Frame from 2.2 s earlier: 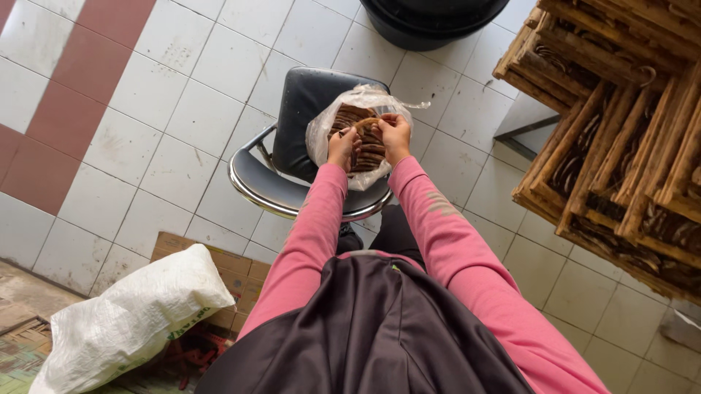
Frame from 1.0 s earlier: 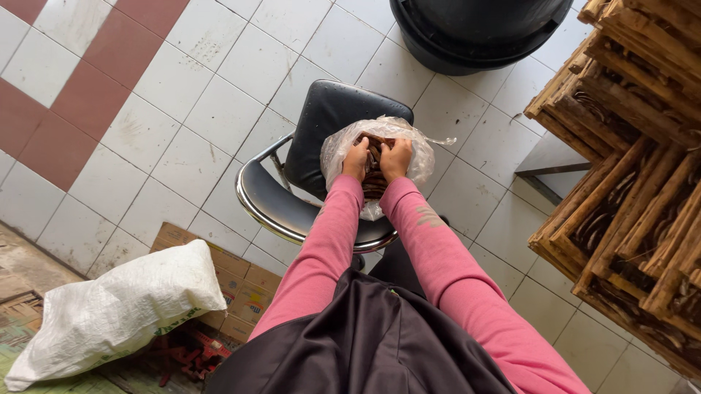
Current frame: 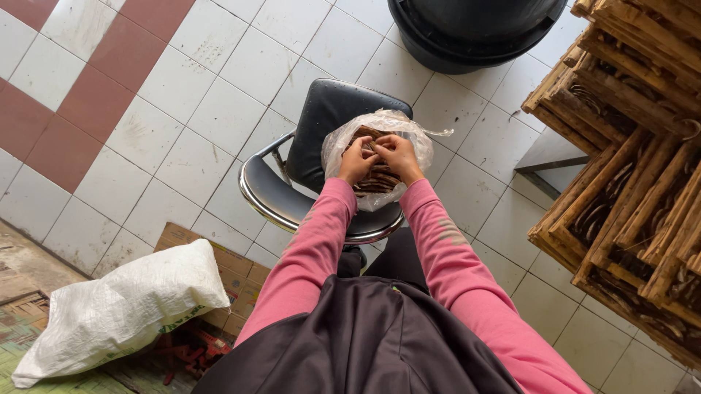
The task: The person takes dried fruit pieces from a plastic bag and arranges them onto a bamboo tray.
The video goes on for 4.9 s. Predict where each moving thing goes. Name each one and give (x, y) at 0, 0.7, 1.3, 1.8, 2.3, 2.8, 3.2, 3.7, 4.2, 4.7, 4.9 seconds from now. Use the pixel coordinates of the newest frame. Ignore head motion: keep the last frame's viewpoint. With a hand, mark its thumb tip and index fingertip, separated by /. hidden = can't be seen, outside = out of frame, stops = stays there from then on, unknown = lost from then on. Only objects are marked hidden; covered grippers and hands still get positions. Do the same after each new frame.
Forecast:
left hand: (379, 156)/(370, 139) (360, 132)/(353, 138) (398, 158)/(395, 150) (621, 156)/(620, 143) outside outside outside outside outside outside outside
right hand: (379, 145)/(379, 142) (379, 145)/(380, 141) (409, 163)/(405, 158) (641, 172)/(635, 169) outside outside outside outside outside outside outside

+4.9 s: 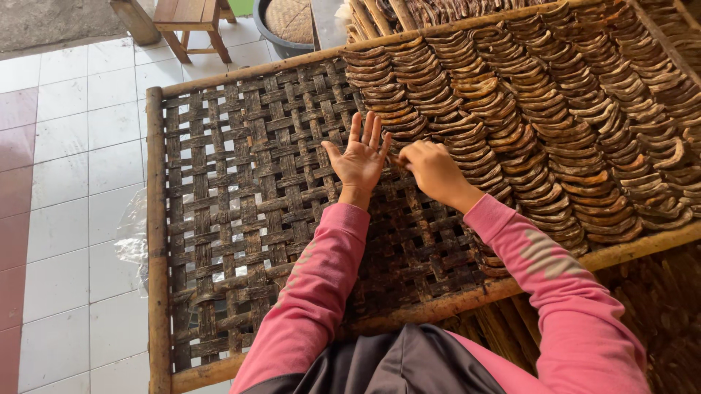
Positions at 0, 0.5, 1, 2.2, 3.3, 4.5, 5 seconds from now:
dried banana slice: (402, 161) (346, 165) (355, 169) (346, 168) (353, 169) stops
dried banana slice: hidden (409, 152) (402, 148) (346, 160) (354, 161) stops
dried banana slice: hidden hidden hidden (405, 141) (392, 118) (357, 157) (355, 159)
dried banana slice: hidden hidden hidden hidden hidden (405, 101) (356, 148)
right hand: (408, 160)/(403, 157) (352, 173)/(352, 164) (401, 158)/(402, 150) (353, 165)/(351, 153) (404, 127)/(403, 118) (403, 108)/(405, 101) (363, 138)/(361, 133)

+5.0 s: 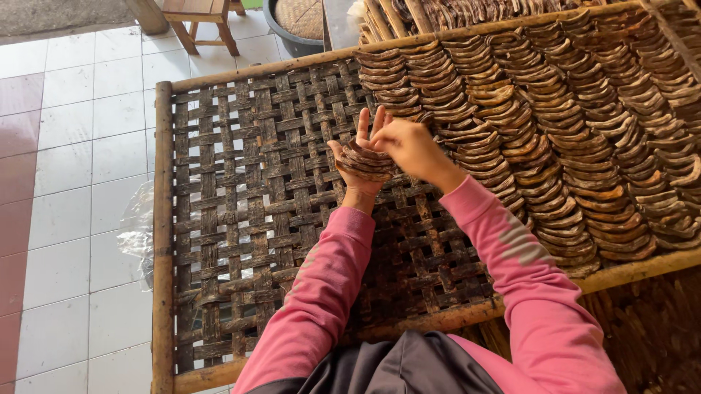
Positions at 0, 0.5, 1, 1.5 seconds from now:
dried banana slice: hidden (410, 125) (361, 150) (371, 147)
right hand: (377, 143)/(375, 138) (418, 121)/(417, 119) (361, 149)/(364, 141) (407, 135)/(408, 127)

